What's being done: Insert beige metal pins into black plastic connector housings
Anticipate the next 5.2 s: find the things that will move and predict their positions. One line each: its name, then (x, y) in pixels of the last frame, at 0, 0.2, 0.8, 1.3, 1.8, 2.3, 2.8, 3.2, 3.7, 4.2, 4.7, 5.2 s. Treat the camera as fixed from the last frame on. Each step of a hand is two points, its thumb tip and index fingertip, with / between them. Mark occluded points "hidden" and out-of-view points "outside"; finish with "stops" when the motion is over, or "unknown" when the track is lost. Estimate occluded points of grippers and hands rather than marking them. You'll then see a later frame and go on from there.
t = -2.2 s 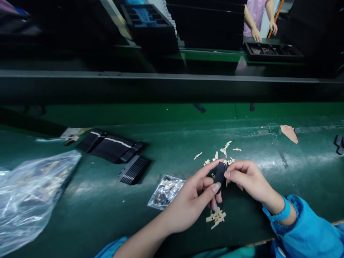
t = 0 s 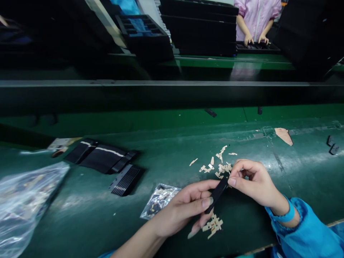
black plastic connector housing: (218, 192) (218, 193) (219, 189) (217, 183) (265, 170) (284, 145) (311, 154) stops
small beige and black contact strip: hidden hidden hidden hidden hidden hidden hidden (213, 200) (214, 195) (215, 178) (212, 177) (212, 181)
left hand: (213, 200)/(227, 184) (213, 200)/(228, 188) (216, 194)/(226, 182) (217, 187)/(221, 169) (216, 186)/(219, 168) (210, 188)/(212, 178) (208, 209)/(211, 207) (208, 200)/(210, 192) (208, 197)/(214, 200) (209, 172)/(211, 171) (207, 178)/(216, 178) (207, 182)/(215, 183)
right hand: (225, 180)/(230, 183) (225, 179)/(230, 183) (225, 170)/(233, 172) (223, 170)/(228, 181) (263, 166)/(267, 171) (285, 148)/(291, 150) (236, 195)/(236, 195) (222, 197)/(222, 201) (213, 203)/(220, 202) (216, 179)/(215, 186) (214, 178)/(210, 185) (216, 182)/(212, 189)

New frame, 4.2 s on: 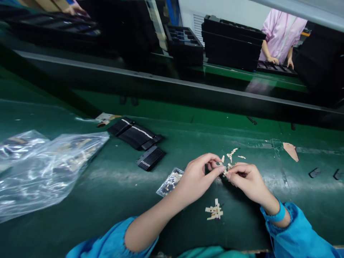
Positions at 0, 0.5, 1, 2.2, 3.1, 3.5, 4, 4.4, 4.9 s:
left hand: (222, 167)/(223, 167) (219, 172)/(226, 175) (218, 176)/(223, 179) (218, 176)/(223, 179) (217, 180)/(223, 184) (221, 177)/(216, 187) (228, 183)/(224, 185) (224, 180)/(225, 182) (227, 175)/(221, 182)
right hand: (227, 175)/(225, 180) (224, 174)/(220, 179) (225, 177)/(220, 183) (226, 176)/(223, 178) (232, 176)/(228, 182) (224, 178)/(222, 169) (226, 177)/(228, 179) (225, 175)/(228, 175) (221, 181)/(225, 184)

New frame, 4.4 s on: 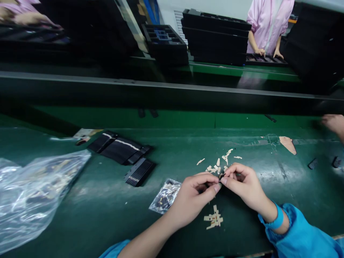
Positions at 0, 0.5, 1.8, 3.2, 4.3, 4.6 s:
black plastic connector housing: hidden hidden hidden (207, 177) (207, 185) (208, 180)
stack of black plastic housings: (140, 172) (140, 172) (153, 171) (176, 158) stops
left hand: (220, 186)/(221, 188) (221, 181)/(217, 188) (158, 173)/(156, 167) (223, 179)/(217, 182) (221, 189)/(219, 191) (222, 184)/(220, 182)
right hand: (220, 180)/(223, 180) (216, 188)/(221, 190) (221, 185)/(222, 187) (221, 178)/(222, 179) (221, 180)/(224, 184) (225, 177)/(229, 182)

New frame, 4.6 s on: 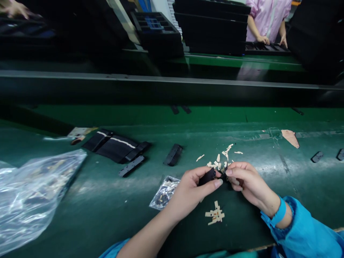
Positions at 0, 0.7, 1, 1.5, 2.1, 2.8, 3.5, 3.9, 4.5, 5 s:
black plastic connector housing: (207, 177) (219, 174) stops
left hand: (222, 181)/(221, 179) (223, 181)/(221, 159) (220, 183)/(220, 161) (219, 185)/(222, 164) (221, 185)/(223, 165) (221, 185)/(223, 165) (221, 185)/(222, 164) stops
right hand: (225, 174)/(230, 178) (223, 173)/(227, 175) (223, 172)/(226, 176) (222, 174)/(227, 177) (222, 173)/(227, 178) (223, 173)/(227, 177) (223, 175)/(226, 177) (222, 176)/(225, 177) (222, 175)/(226, 177) (216, 179)/(225, 179)

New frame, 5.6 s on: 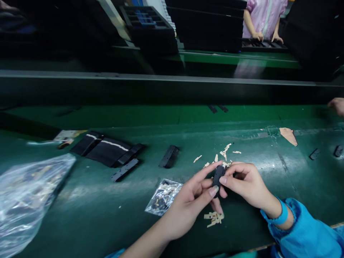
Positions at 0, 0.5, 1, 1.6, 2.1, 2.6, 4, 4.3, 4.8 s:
black plastic connector housing: (218, 179) (220, 184) (223, 186) (224, 190) (223, 196) (277, 176) (304, 162) stops
left hand: (219, 187)/(222, 163) (217, 191)/(226, 166) (219, 192)/(225, 185) (220, 197)/(224, 196) (227, 198)/(231, 178) (194, 177)/(197, 180) (216, 169)/(214, 171) (215, 175)/(221, 176) (213, 176)/(222, 181)
right hand: (219, 178)/(224, 186) (218, 181)/(227, 186) (228, 172)/(231, 176) (222, 179)/(228, 174) (224, 195)/(223, 187) (277, 180)/(277, 171) (221, 184)/(219, 190) (226, 176)/(221, 181) (222, 178)/(219, 184)

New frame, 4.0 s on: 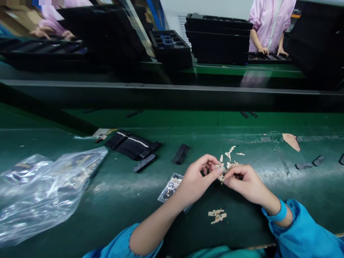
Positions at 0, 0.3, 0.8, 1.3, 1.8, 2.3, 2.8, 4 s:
left hand: (220, 167)/(219, 169) (219, 172)/(224, 174) (218, 173)/(226, 178) (219, 175)/(226, 182) (216, 172)/(215, 182) (221, 174)/(220, 183) (219, 178)/(224, 183) (218, 173)/(222, 174)
right hand: (225, 181)/(223, 186) (229, 174)/(224, 179) (226, 176)/(223, 181) (227, 177)/(223, 182) (228, 176)/(227, 180) (226, 177)/(224, 182) (228, 178)/(225, 182) (224, 175)/(223, 180)

